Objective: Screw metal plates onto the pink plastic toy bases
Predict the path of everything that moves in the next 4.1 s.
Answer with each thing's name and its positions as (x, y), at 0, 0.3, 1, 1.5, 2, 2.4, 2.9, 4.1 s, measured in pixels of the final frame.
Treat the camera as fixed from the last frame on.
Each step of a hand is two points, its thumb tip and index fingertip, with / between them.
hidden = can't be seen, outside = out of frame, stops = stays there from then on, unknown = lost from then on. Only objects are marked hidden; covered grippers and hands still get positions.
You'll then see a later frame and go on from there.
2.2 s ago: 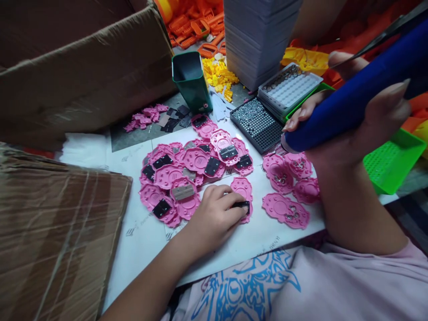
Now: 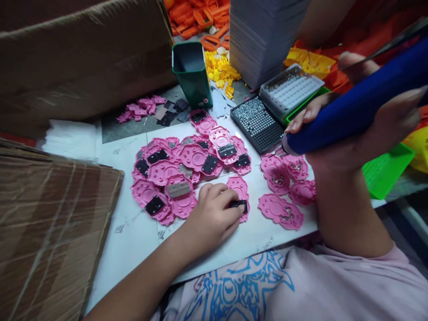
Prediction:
blue electric screwdriver: (361, 103) (409, 79) (385, 24) outside outside (408, 10) (389, 8) hidden
metal tweezers: (391, 43) outside hidden hidden hidden outside (352, 4) hidden
left hand: (240, 212)/(242, 215) (238, 209)/(237, 217) (242, 212)/(236, 215) (243, 210)/(234, 215) (236, 208)/(237, 214) (237, 203)/(241, 211) (237, 204)/(244, 211) (239, 206)/(239, 209)
right hand: (422, 89)/(356, 62) (413, 90)/(348, 70) (365, 32)/(314, 63) (396, 14)/(328, 24) (372, 35)/(331, 27) (352, 44)/(323, 34) (333, 53)/(302, 52) unknown

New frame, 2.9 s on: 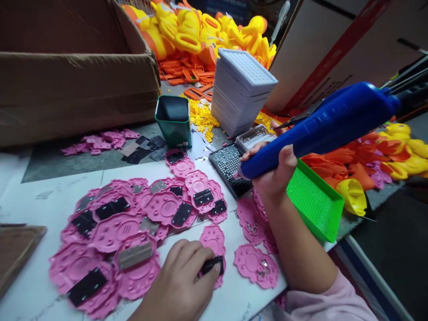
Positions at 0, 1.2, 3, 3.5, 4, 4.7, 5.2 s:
blue electric screwdriver: (318, 129) hidden hidden (293, 139) (283, 135) (293, 130) (270, 264)
metal tweezers: (298, 119) hidden hidden (286, 120) (273, 116) (283, 112) (279, 224)
pink plastic toy base: (213, 251) (210, 249) (212, 246) (215, 264) (221, 271) (221, 269) (219, 263)
left hand: (211, 267)/(218, 273) (214, 270)/(213, 273) (213, 268)/(206, 279) (215, 281)/(221, 273) (213, 282)/(222, 273) (217, 281)/(222, 266) (218, 274)/(214, 266)

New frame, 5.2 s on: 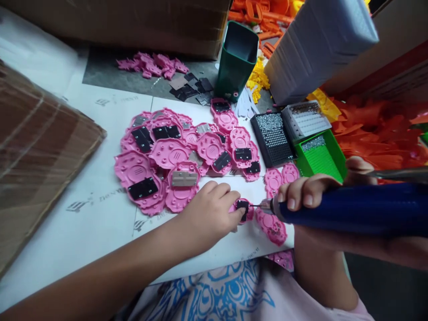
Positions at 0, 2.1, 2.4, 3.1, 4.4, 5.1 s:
blue electric screwdriver: (354, 210) (324, 221) (366, 195) (390, 100) (364, 205) (334, 199)
metal tweezers: (395, 174) (351, 193) (370, 147) (401, 71) (419, 170) (366, 166)
pink plastic toy base: (243, 210) (245, 209) (245, 211) (240, 223) (244, 213) (244, 211)
black metal plate: (242, 210) (243, 208) (242, 210) (247, 215) (247, 202) (247, 202)
left hand: (241, 217)/(238, 211) (241, 217)/(236, 217) (241, 231)/(237, 218) (234, 252)/(240, 222) (239, 241)/(240, 208) (240, 240)/(241, 208)
right hand: outside/(366, 173) (357, 265)/(328, 181) outside/(399, 141) (386, 95)/(360, 81) unknown

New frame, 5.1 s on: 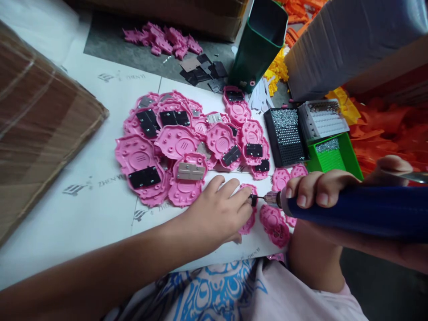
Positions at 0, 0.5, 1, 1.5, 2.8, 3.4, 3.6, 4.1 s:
blue electric screwdriver: (361, 210) (359, 209) (349, 218) (421, 163) outside (402, 230) (397, 232) (393, 232)
metal tweezers: (411, 177) (406, 174) (391, 191) hidden outside outside outside outside
right hand: (416, 246)/(359, 181) (402, 229)/(366, 172) (378, 219)/(332, 194) unknown

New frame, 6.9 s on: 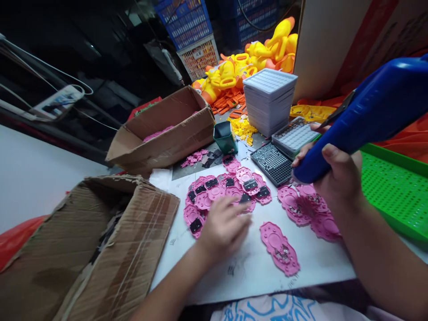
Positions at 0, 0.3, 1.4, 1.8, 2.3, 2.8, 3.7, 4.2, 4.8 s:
blue electric screwdriver: (361, 116) (359, 118) (344, 137) (341, 139) (340, 139) (336, 140) (324, 148) (321, 149) (319, 152)
metal tweezers: (340, 109) (339, 111) (336, 116) (330, 121) (329, 122) (326, 124) (318, 129) (316, 130) (316, 132)
pink plastic toy base: (280, 249) (280, 249) (280, 249) (280, 249) (283, 245) (280, 241) (277, 238) stops
silver metal plate: hidden hidden (252, 213) (275, 238) (287, 241) (287, 248) (282, 247) stops
left hand: (246, 221)/(251, 217) (205, 160)/(204, 161) (251, 219)/(246, 219) (264, 242)/(284, 239) (284, 249)/(294, 237) (292, 257)/(287, 251) (281, 253)/(284, 250) stops

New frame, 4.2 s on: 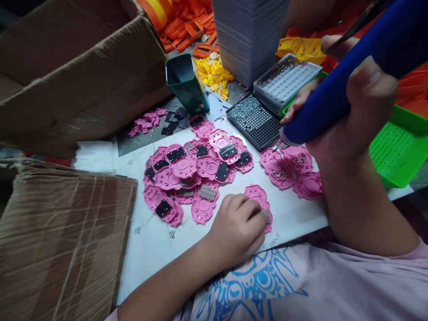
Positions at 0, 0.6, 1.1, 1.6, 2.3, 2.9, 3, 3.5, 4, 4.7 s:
blue electric screwdriver: (351, 74) (345, 82) (346, 81) (343, 82) outside outside outside outside (319, 181) (298, 204)
metal tweezers: (358, 24) (355, 30) (355, 28) (353, 29) outside outside outside outside (340, 123) (311, 162)
silver metal plate: (265, 216) (265, 216) (265, 216) (264, 216) (262, 216) (257, 215) stops
left hand: (263, 223)/(267, 218) (263, 223)/(267, 218) (264, 221)/(266, 219) (264, 221)/(266, 219) (264, 216)/(262, 220) (257, 215)/(258, 217) (257, 215)/(259, 217) (258, 215)/(258, 217) (258, 214)/(256, 217) (259, 215)/(253, 221)
right hand: (346, 68)/(331, 86) (349, 64)/(329, 85) (359, 64)/(331, 89) (348, 68)/(328, 88) (348, 27)/(320, 56) (299, 22)/(286, 39) (294, 26)/(284, 38) (310, 4)/(291, 15) unknown

